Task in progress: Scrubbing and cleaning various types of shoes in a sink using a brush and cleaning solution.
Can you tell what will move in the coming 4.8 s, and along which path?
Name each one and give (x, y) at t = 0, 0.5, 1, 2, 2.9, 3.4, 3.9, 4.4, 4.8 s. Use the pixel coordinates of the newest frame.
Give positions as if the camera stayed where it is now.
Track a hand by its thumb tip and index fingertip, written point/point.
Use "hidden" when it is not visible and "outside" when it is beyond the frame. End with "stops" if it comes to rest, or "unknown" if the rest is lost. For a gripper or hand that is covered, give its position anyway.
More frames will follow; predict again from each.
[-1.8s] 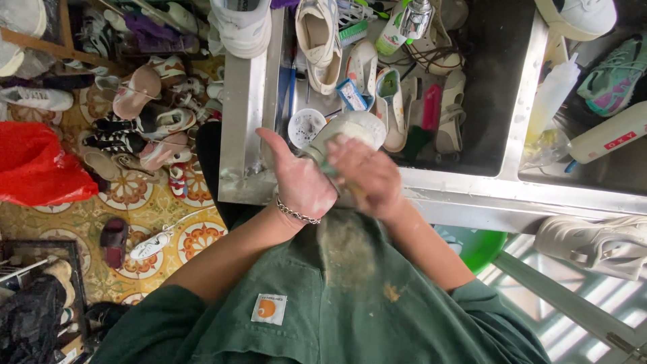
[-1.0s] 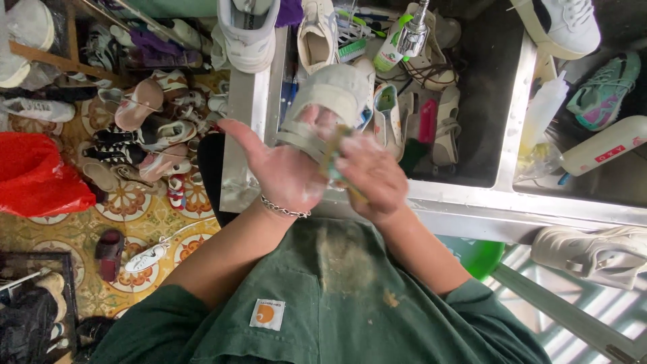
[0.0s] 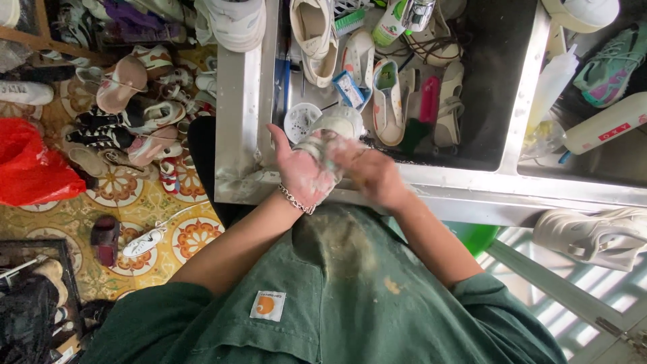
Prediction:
white double-strap shoe: (329, 140) (334, 145) (328, 150) (329, 147) (315, 143) (297, 151) (299, 163) (300, 163) (293, 168)
yellow and green sponge: (344, 162) (381, 131) (347, 154) (366, 132) (390, 152) (381, 143) (385, 150) (394, 141) (375, 153)
left hand: (262, 121)/(336, 124) (275, 127)/(328, 135) (268, 108)/(332, 127) (260, 123)/(326, 109) (263, 155)/(305, 130) (344, 162)/(334, 149) (341, 164)/(330, 156) (339, 159)/(314, 148) (345, 159)/(314, 144)
right hand: (344, 174)/(341, 177) (374, 126)/(374, 112) (342, 166)/(331, 161) (356, 153)/(347, 143) (384, 145)/(381, 133) (370, 137)/(378, 131) (377, 145)/(378, 136) (389, 134)/(391, 125) (379, 146)/(374, 140)

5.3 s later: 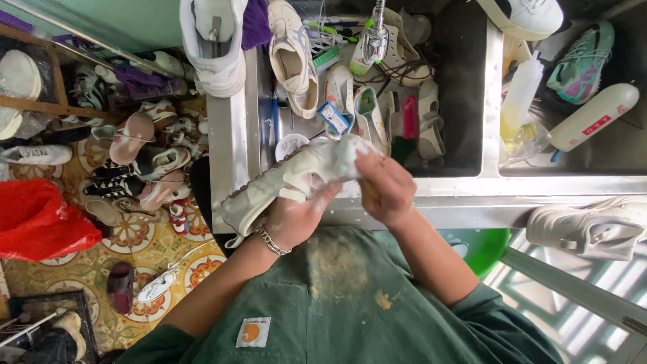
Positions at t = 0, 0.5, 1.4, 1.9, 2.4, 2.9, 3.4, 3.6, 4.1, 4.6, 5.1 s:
white double-strap shoe: (283, 185) (292, 176) (311, 171) (303, 166) (305, 158) (303, 156) (297, 158) (300, 161) (306, 171) (324, 183) (324, 182)
yellow and green sponge: (359, 170) (351, 168) (346, 182) (395, 161) (335, 204) (346, 199) (357, 205) (393, 161) (362, 186) (394, 160) (365, 161)
left hand: (353, 176)/(340, 182) (330, 167)/(317, 160) (324, 162)/(321, 155) (308, 154)/(299, 155) (307, 152)/(303, 156) (300, 166)/(300, 160) (278, 169)/(290, 152) (274, 175)/(296, 156) (288, 179)/(299, 154) (316, 152)/(318, 175) (353, 176)/(338, 176)
right hand: (357, 169)/(352, 164) (360, 180)/(352, 178) (352, 200)/(341, 202) (391, 153)/(388, 146) (348, 222)/(337, 217) (358, 216)/(348, 212) (363, 207)/(351, 200) (390, 164)/(400, 158) (354, 183)/(356, 184) (381, 154)/(391, 147) (368, 167)/(366, 158)

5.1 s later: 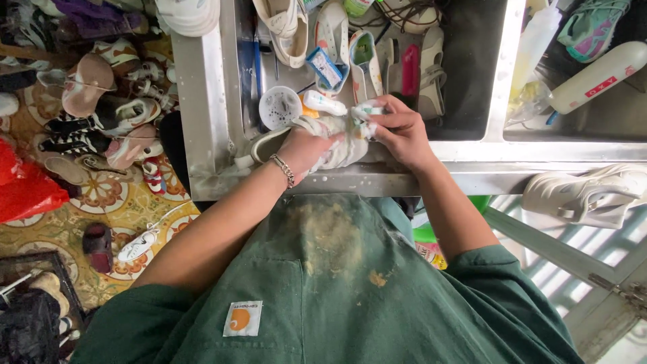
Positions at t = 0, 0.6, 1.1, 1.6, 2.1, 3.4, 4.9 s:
white double-strap shoe: (315, 142) (312, 145) (308, 142) (303, 141) (311, 149) (322, 110) (329, 94)
yellow and green sponge: (364, 119) (365, 121) (359, 143) (353, 138) (331, 146) (362, 149) (324, 140)
left hand: (349, 136)/(331, 135) (342, 140)/(325, 142) (341, 138)/(324, 144) (321, 144)/(320, 139) (336, 160)/(345, 132) (315, 157)/(328, 132) (305, 180)/(302, 101)
right hand: (367, 127)/(364, 117) (363, 120)/(366, 123) (357, 149)/(363, 152) (351, 142)/(356, 142) (327, 161)/(331, 159) (360, 155)/(366, 164) (323, 156)/(329, 160)

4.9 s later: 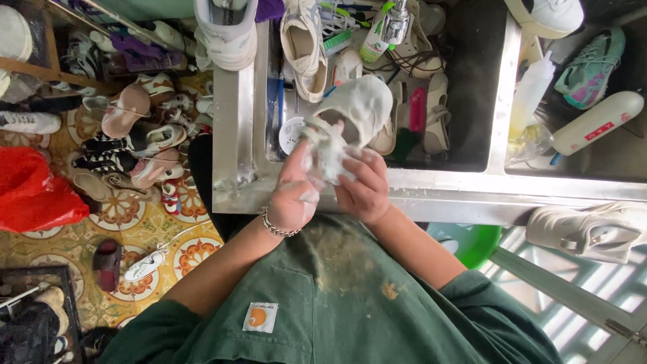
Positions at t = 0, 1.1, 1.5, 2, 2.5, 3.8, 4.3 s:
white double-strap shoe: (344, 121) (312, 166) (306, 151) (315, 150) (313, 153) (348, 150) (347, 154)
yellow and green sponge: (337, 162) (330, 132) (343, 166) (353, 160) (354, 168) (360, 177) (355, 184)
left hand: (318, 195)/(320, 126) (319, 204)/(308, 177) (341, 188)/(331, 179) (337, 195)/(334, 182) (337, 194)/(333, 183) (345, 160)/(351, 150) (338, 165)/(341, 152)
right hand: (335, 176)/(340, 179) (336, 146)/(336, 133) (341, 179)/(345, 173) (349, 171)/(349, 165) (354, 178)/(355, 172) (358, 200)/(363, 196) (355, 209)/(358, 203)

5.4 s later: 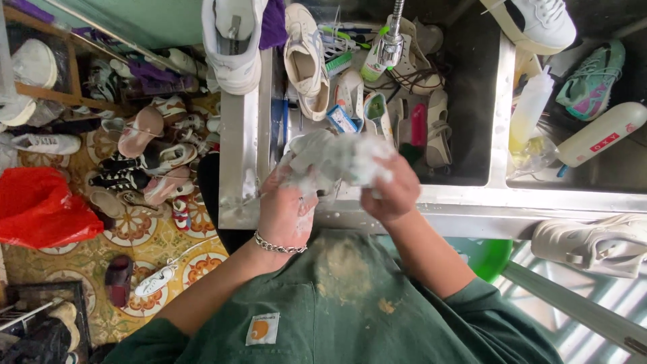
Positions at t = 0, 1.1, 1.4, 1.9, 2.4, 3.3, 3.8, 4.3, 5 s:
white double-strap shoe: (315, 160) (317, 150) (326, 172) (323, 147) (366, 103) (373, 98) (362, 122) (384, 97) (365, 120)
yellow and green sponge: (362, 164) (368, 143) (374, 154) stops
left hand: (314, 165)/(311, 154) (301, 163)/(300, 154) (317, 185)/(307, 163) (320, 153)/(323, 137) (360, 109)/(359, 96) (361, 89)/(365, 91) (354, 115)/(357, 117) (352, 93)/(352, 96) (346, 129)/(355, 131)
right hand: (360, 177)/(365, 174) (371, 137)/(373, 126) outside outside (369, 136)/(375, 104) (364, 128)/(372, 100) (379, 98)/(366, 107) (402, 87)/(409, 87) (394, 80)/(367, 89)

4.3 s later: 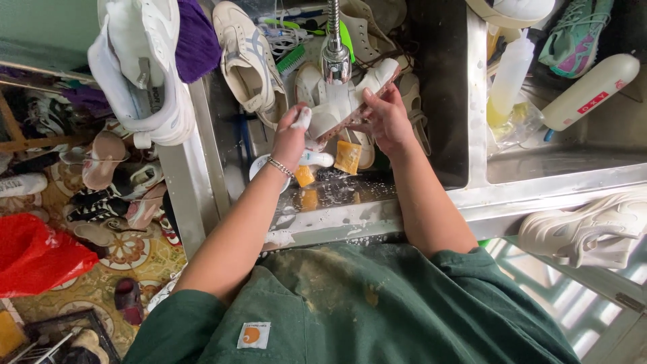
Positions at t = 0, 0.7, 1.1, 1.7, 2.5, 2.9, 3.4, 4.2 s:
white double-strap shoe: (347, 103) (329, 137) (330, 131) (328, 137) (229, 204) (234, 202) (250, 183) (305, 122)
spray bottle with green trigger: (344, 45) (344, 45) (344, 45) (344, 45) (344, 45) (344, 45) (350, 60) (409, 218)
left hand: (310, 107)/(312, 107) (309, 154)/(320, 151) (326, 178)/(336, 169) (327, 159)/(345, 144) (233, 228)/(251, 208) (241, 221)/(256, 201) (261, 209)/(259, 186) (332, 162)/(334, 149)
right hand: (365, 91)/(374, 84) (352, 90)/(327, 97) (369, 102)/(330, 103) (343, 110)/(331, 102) outside unknown

